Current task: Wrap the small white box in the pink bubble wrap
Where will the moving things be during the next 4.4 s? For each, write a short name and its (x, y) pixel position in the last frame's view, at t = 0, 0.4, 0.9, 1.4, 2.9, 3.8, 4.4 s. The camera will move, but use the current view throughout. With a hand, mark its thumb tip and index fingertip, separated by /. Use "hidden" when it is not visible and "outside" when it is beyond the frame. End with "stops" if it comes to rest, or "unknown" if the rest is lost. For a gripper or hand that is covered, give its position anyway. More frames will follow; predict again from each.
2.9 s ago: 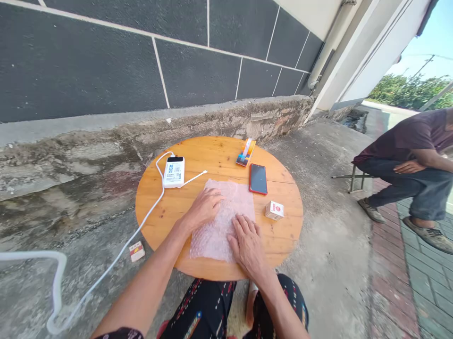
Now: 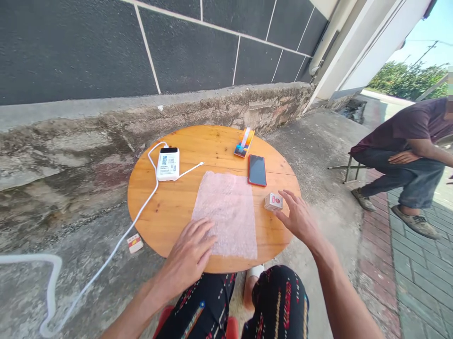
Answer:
small white box with red logo: (274, 202) (266, 201) (227, 209) stops
left hand: (207, 246)/(219, 241) (225, 257)/(234, 249) (226, 255)/(232, 247) (225, 254)/(232, 249) (210, 253)/(217, 251) (210, 235)/(219, 234) (209, 233)/(217, 234)
right hand: (278, 208)/(279, 192) (264, 206)/(263, 194) (230, 213)/(224, 201) (230, 214)/(223, 201) (240, 259)/(235, 256) (240, 216)/(238, 207) (230, 213)/(225, 199)

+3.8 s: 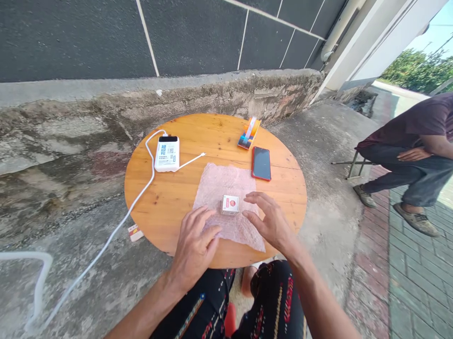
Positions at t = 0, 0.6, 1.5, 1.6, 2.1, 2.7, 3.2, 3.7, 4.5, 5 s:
pink bubble wrap sheet: (228, 204) (229, 204) (228, 192) (228, 192) (228, 190) (228, 192) (229, 196) (226, 190) stops
left hand: (213, 232)/(222, 231) (212, 229)/(221, 231) (225, 197)/(229, 198) (226, 197)/(228, 199) (224, 196)/(225, 199) (198, 197)/(198, 191) (194, 207)/(195, 204) (209, 201)/(206, 206) (221, 198)/(210, 194) (223, 195)/(218, 198)
right hand: (245, 213)/(243, 203) (234, 209)/(228, 194) (258, 203)/(257, 195) (256, 203)/(257, 194) (246, 216)/(234, 206) (239, 207)/(228, 200) (238, 205)/(227, 200) (238, 204)/(230, 201) stops

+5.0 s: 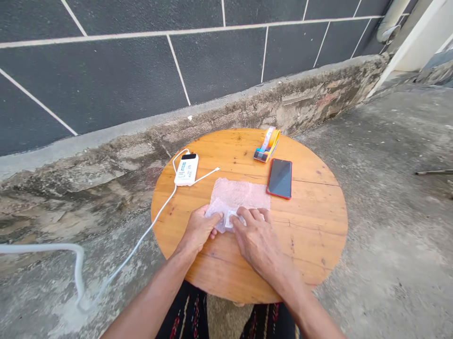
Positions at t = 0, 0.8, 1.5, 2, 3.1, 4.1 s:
pink bubble wrap sheet: (237, 205) (242, 203) (244, 202) (244, 203) (246, 208) (248, 209)
left hand: (225, 212)/(221, 215) (232, 223)/(232, 212) (230, 222)/(238, 225) (229, 221)/(238, 226) (231, 223)/(235, 231) (231, 224)/(233, 232)
right hand: (238, 226)/(231, 221) (239, 225)/(231, 221) (240, 227)/(235, 215) (240, 227)/(235, 216) (263, 230)/(267, 226) (258, 226)/(262, 239)

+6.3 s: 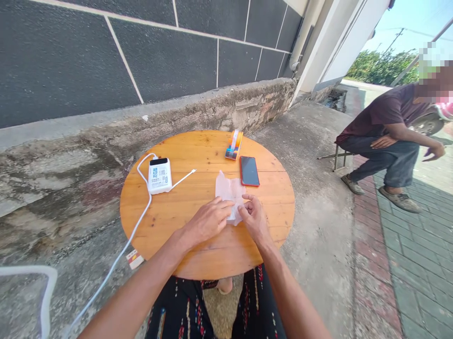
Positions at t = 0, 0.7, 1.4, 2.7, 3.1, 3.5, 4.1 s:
left hand: (224, 215)/(227, 222) (225, 216)/(228, 222) (224, 216)/(229, 220) (223, 216)/(228, 220) (227, 215)/(229, 220) (226, 219)/(233, 209) (226, 213)/(229, 218)
right hand: (240, 206)/(242, 197) (246, 209)/(250, 201) (243, 210)/(248, 196) (236, 209)/(238, 190) (234, 214)/(233, 193) (234, 218)/(234, 194) (243, 196)/(244, 191)

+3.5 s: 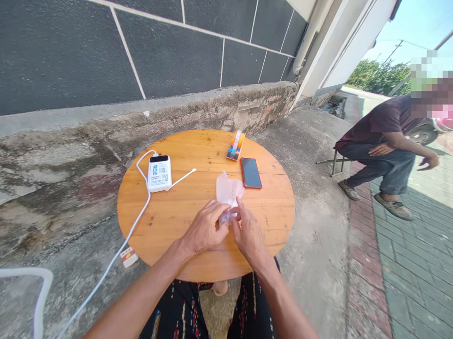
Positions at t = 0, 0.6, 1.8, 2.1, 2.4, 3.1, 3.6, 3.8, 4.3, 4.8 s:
left hand: (227, 220)/(234, 211) (227, 215)/(230, 220) (225, 213)/(230, 216) (225, 213)/(230, 216) (225, 214)/(230, 215) (227, 213)/(232, 217) stops
right hand: (235, 220)/(236, 195) (244, 198)/(245, 193) (227, 185)/(221, 181) (233, 187)/(237, 193) (237, 189)/(241, 196) (228, 188)/(231, 200) (238, 202)/(231, 203) (238, 203)/(231, 201) (235, 196)/(237, 203) (234, 195)/(237, 202)

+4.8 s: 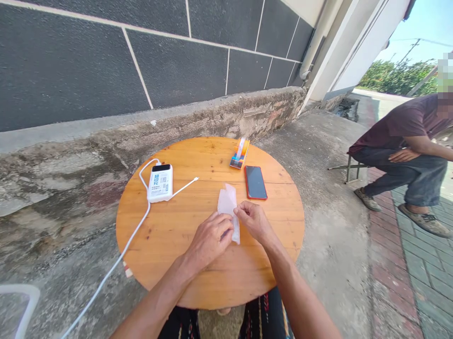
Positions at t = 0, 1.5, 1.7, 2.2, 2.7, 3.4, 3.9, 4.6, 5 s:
small white box with red logo: (229, 232) (229, 232) (229, 232) (231, 232) (229, 242) stops
pink bubble wrap sheet: (228, 213) (229, 214) (229, 214) (230, 215) (228, 226) stops
left hand: (228, 229)/(232, 236) (230, 229)/(234, 234) (230, 228)/(234, 235) (229, 227)/(231, 234) (229, 232)/(230, 238) (229, 227)/(226, 236) (219, 218)/(215, 228) (222, 218)/(219, 225) (218, 222)/(215, 228)
right hand: (235, 209)/(238, 216) (236, 220)/(228, 222) (236, 220)/(229, 221) (235, 242)/(233, 221) (234, 245)/(233, 233) (233, 241)/(230, 232) (232, 241)/(234, 242) stops

